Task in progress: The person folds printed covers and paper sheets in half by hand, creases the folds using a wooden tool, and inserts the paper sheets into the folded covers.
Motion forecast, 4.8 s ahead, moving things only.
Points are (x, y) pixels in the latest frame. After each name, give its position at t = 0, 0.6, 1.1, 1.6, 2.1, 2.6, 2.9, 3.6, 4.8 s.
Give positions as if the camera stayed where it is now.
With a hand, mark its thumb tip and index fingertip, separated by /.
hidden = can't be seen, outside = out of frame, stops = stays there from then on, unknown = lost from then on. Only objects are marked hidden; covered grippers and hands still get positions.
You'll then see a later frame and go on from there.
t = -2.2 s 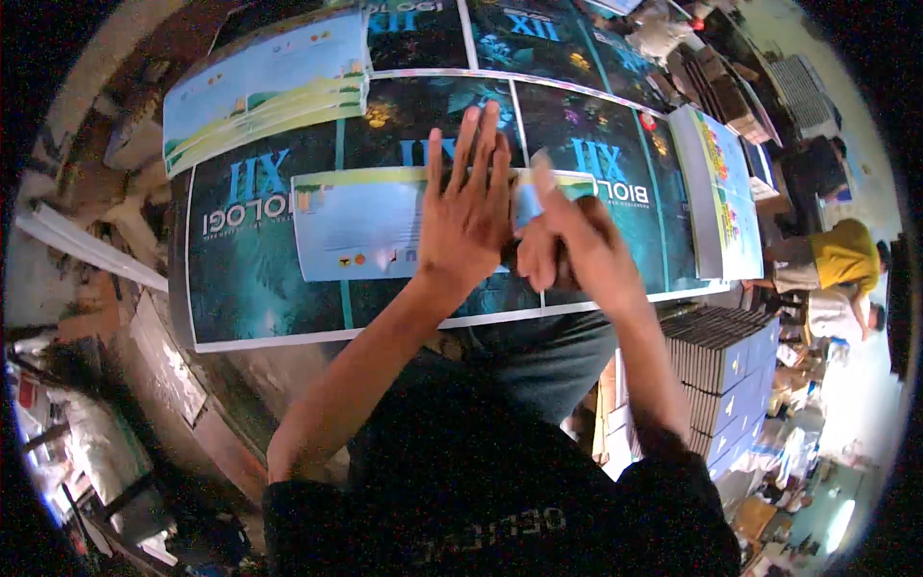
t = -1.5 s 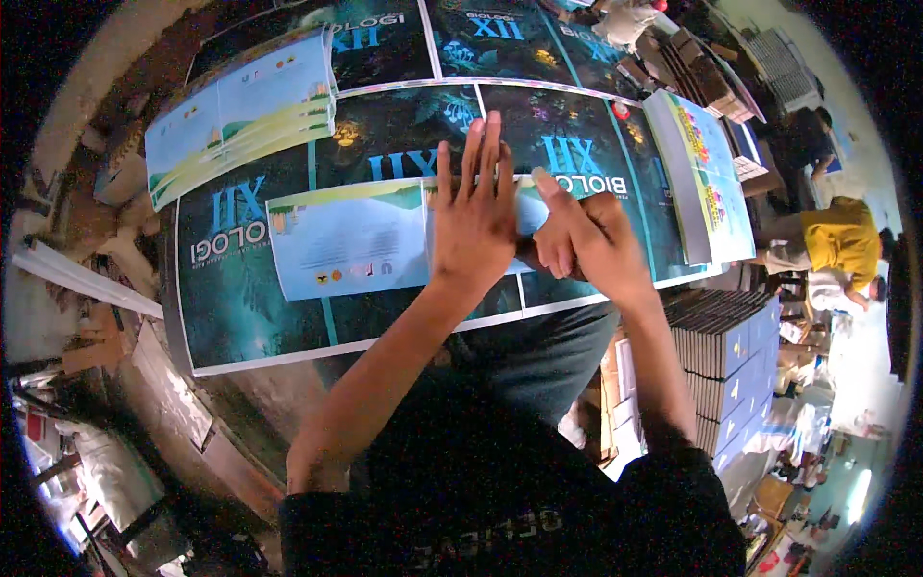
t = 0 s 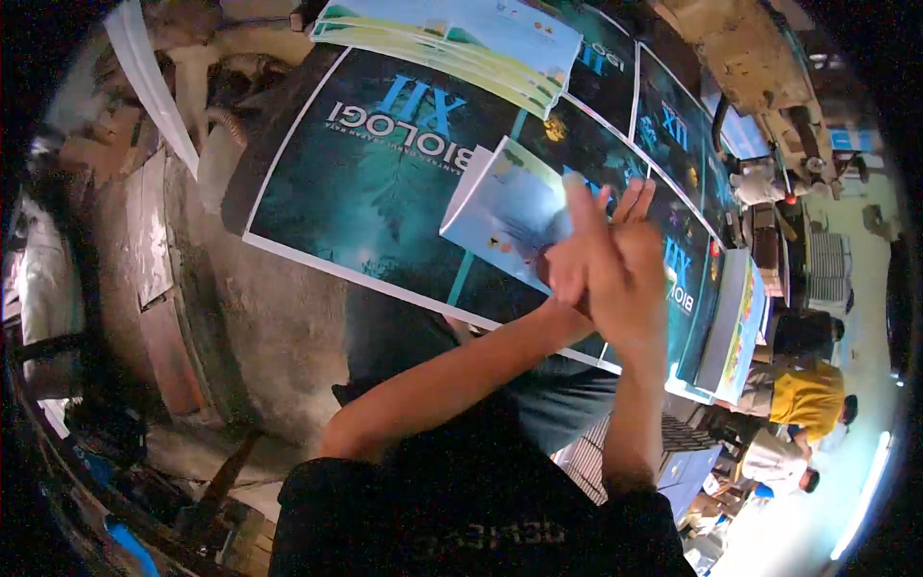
dark brown wooden creasing tool: (552, 268) (510, 256) (478, 249) (484, 231) (528, 229) (614, 262) (700, 348) (659, 337) (713, 330)
bunch of light blue printed covers: (531, 228) (528, 228) (525, 223) (535, 217) (534, 227) (548, 237) (559, 242) (602, 266) (563, 285)
left hand: (651, 263)/(659, 217) (637, 250)/(643, 187) (630, 230)/(626, 192) (633, 241)/(636, 167) (627, 224)/(626, 159) (611, 225)/(607, 177) (591, 212)/(586, 172) (591, 216)/(589, 181) (520, 335)/(539, 277)
right hand: (575, 231)/(568, 232) (518, 214)/(532, 215) (505, 202)/(522, 185) (500, 170)/(500, 198) (509, 152)/(486, 172) (599, 204)/(593, 199) (725, 315)/(696, 329) (698, 301)/(665, 338) (613, 333)/(600, 310)

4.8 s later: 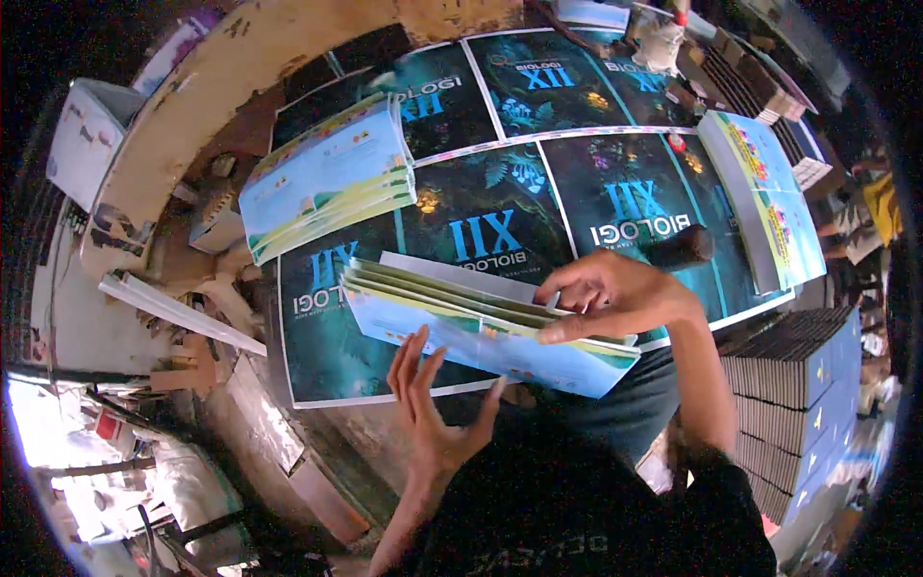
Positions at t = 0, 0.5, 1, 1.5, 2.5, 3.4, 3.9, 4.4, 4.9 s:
dark brown wooden creasing tool: (675, 250) (675, 250) (659, 324) (648, 362) (740, 226) (724, 225) stops
bunch of light blue printed covers: (483, 329) (490, 327) (499, 325) (520, 323) (493, 326) (483, 323) (488, 319) (471, 276) (796, 196)
single folded light blue cover: hidden hidden hidden hidden hidden hidden hidden (469, 377) (582, 153)
left hand: (491, 382)/(442, 344) (514, 359)/(467, 290) (516, 382)/(468, 301) (516, 369)/(475, 287) (498, 385)/(462, 324) (497, 385)/(440, 348) (515, 375)/(474, 312) (447, 402)/(458, 380) (595, 154)/(593, 121)
right hand: (551, 341)/(546, 321) (543, 321)/(540, 313) (633, 265)/(649, 249) (628, 381)/(629, 362) (717, 222)/(751, 205) (518, 312)/(509, 301) (526, 302)/(517, 298) (581, 341)/(566, 310) (835, 325)/(853, 273)

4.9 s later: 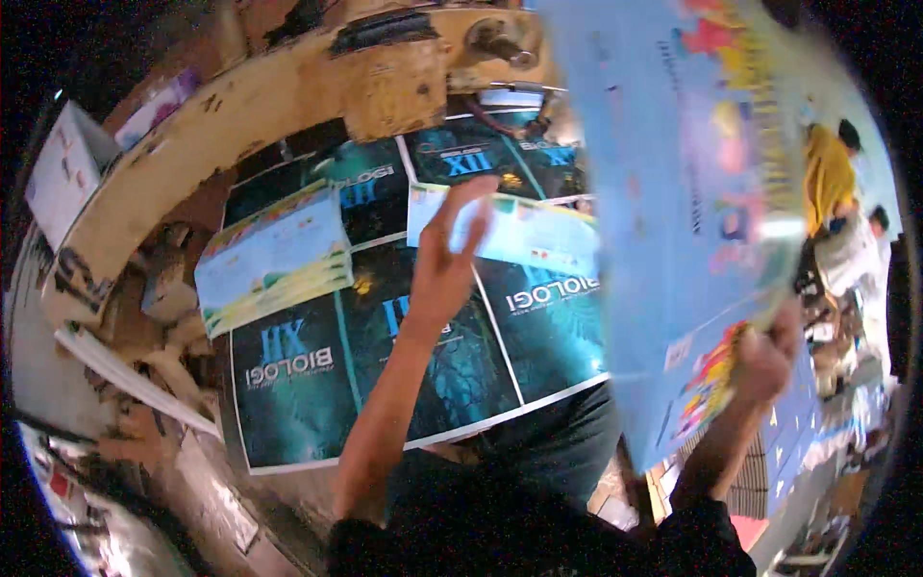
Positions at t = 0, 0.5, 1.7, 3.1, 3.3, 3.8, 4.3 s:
bunch of light blue printed covers: (692, 231) (467, 309) (367, 327) (293, 246) stops
left hand: (509, 230)/(508, 201) (447, 348)/(415, 319) (327, 350)/(310, 323) (308, 329)/(303, 335) stops
right hand: (744, 326)/(758, 278) (537, 361)/(533, 329) (541, 326)/(537, 317) (685, 293)/(692, 289) (688, 293)/(695, 287) stops

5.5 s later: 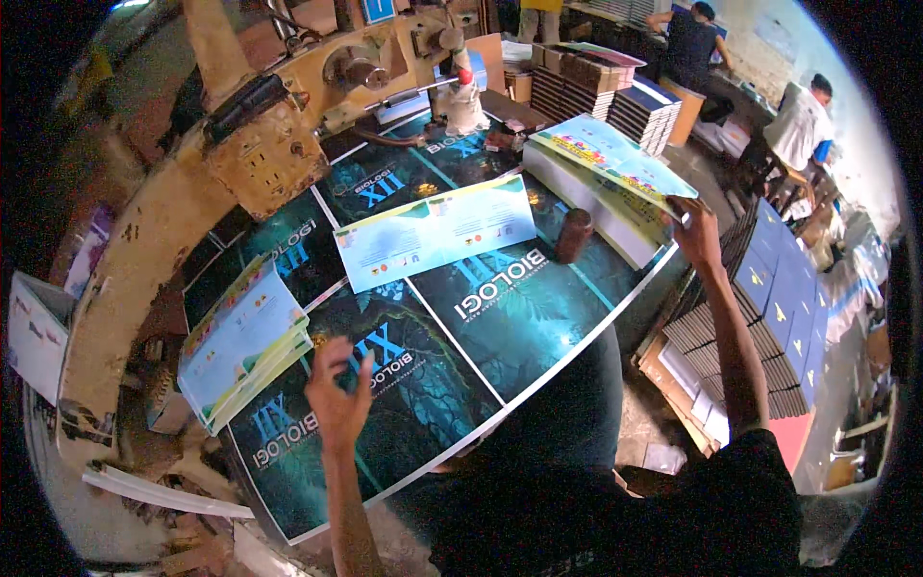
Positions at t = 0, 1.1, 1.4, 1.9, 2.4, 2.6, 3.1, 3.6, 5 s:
single folded light blue cover: (436, 232) (390, 344) (409, 366) (419, 386) (387, 322) (412, 301) hidden hidden hidden
bunch of light blue printed covers with white backs: (613, 162) (623, 222) (621, 232) (620, 168) (419, 397) (418, 396) (391, 371) (397, 405) (403, 419)
left hand: (365, 358)/(337, 339) (355, 429)/(350, 401) (341, 439)/(349, 420) (366, 490)/(345, 442) (324, 436)/(314, 427) (355, 434)/(320, 427) (310, 448)/(263, 437) (339, 470)/(296, 453) (323, 479)/(285, 467)
right hand: (671, 215)/(672, 198) (657, 334)/(660, 269) (675, 290)/(665, 253) (721, 220)/(719, 209) (482, 336)/(502, 288) (537, 279)/(564, 249) (565, 230)/(589, 192) (492, 375)/(486, 319) (486, 374)/(484, 329)

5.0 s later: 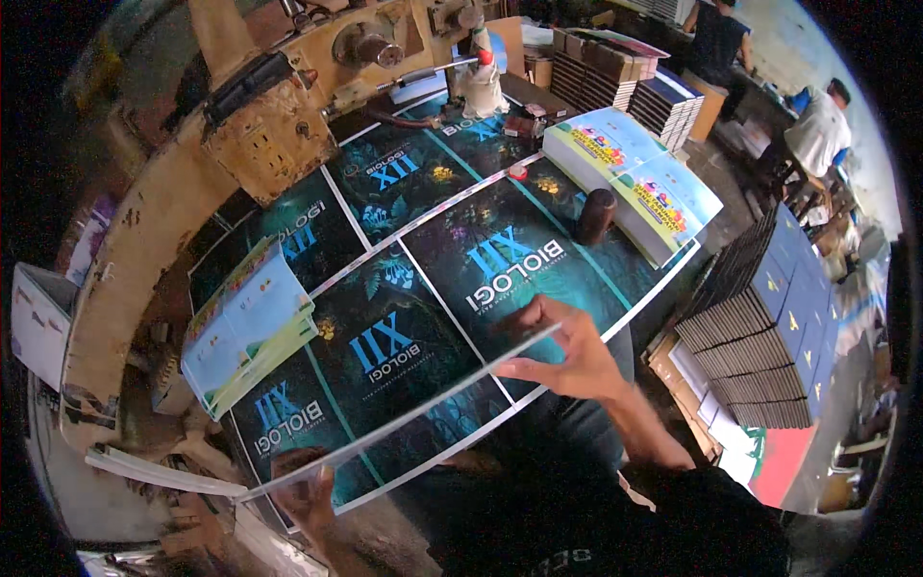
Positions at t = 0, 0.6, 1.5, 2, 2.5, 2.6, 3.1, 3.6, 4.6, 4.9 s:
bunch of light blue printed covers with white backs: (411, 411) (411, 385) (448, 403) (447, 414) (450, 410) (455, 409) (453, 408) (453, 412) (428, 377) (421, 374)
left hand: (326, 467)/(288, 452) (319, 460)/(302, 452) (373, 451)/(355, 441) (374, 455)/(346, 437) (381, 513)/(371, 472) (395, 515)/(386, 471) (386, 504)/(378, 471) (402, 505)/(361, 468) (371, 442)/(312, 413) (376, 436)/(311, 402)
right hand: (501, 370)/(501, 323) (495, 357)/(498, 328) (523, 367)/(521, 344) (534, 371)/(540, 327) (542, 364)/(546, 314) (545, 364)/(550, 314) (589, 368)/(548, 349) (578, 382)/(537, 368) (511, 358)/(518, 294) (501, 356)/(502, 292)

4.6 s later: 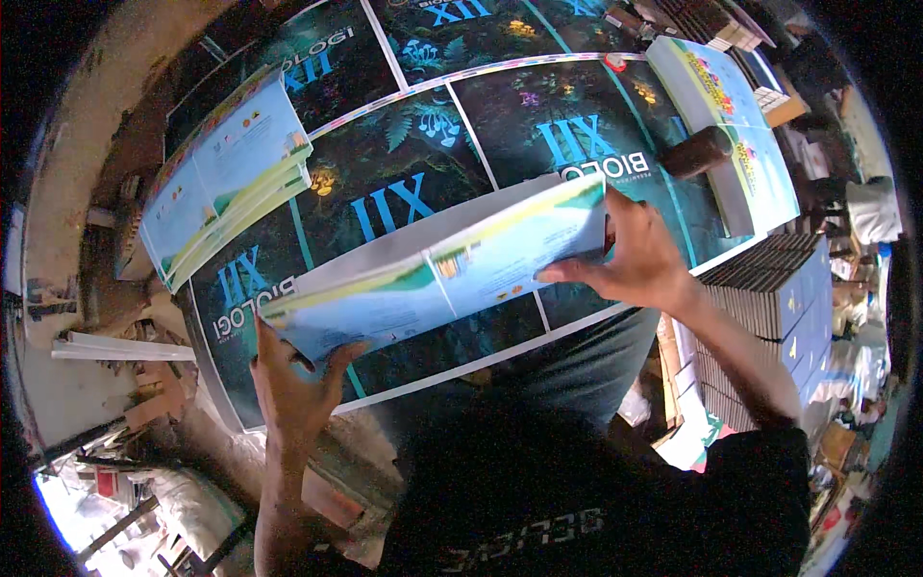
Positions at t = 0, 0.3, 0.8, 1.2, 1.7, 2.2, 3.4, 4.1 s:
dark brown wooden creasing tool: (695, 153) (695, 153) (695, 153) (695, 153) (695, 153) (695, 153) (556, 297) (437, 319)
bunch of light blue printed covers with white backs: (444, 271) (434, 263) (445, 253) (493, 236) (501, 232) (461, 258) (429, 274) (422, 258)
left hand: (353, 342)/(281, 297) (360, 333)/(282, 280) (463, 223)/(434, 153) (445, 235)/(412, 174) (456, 243)/(426, 175) (480, 243)/(453, 172) (446, 227)/(408, 157) (494, 202)/(439, 154)
right hand: (553, 273)/(583, 198) (539, 265)/(559, 187) (533, 262)/(556, 195) (393, 322)/(418, 103) (438, 279)/(447, 122) (495, 231)/(481, 121) (650, 202)/(610, 321) (484, 188)/(489, 264)

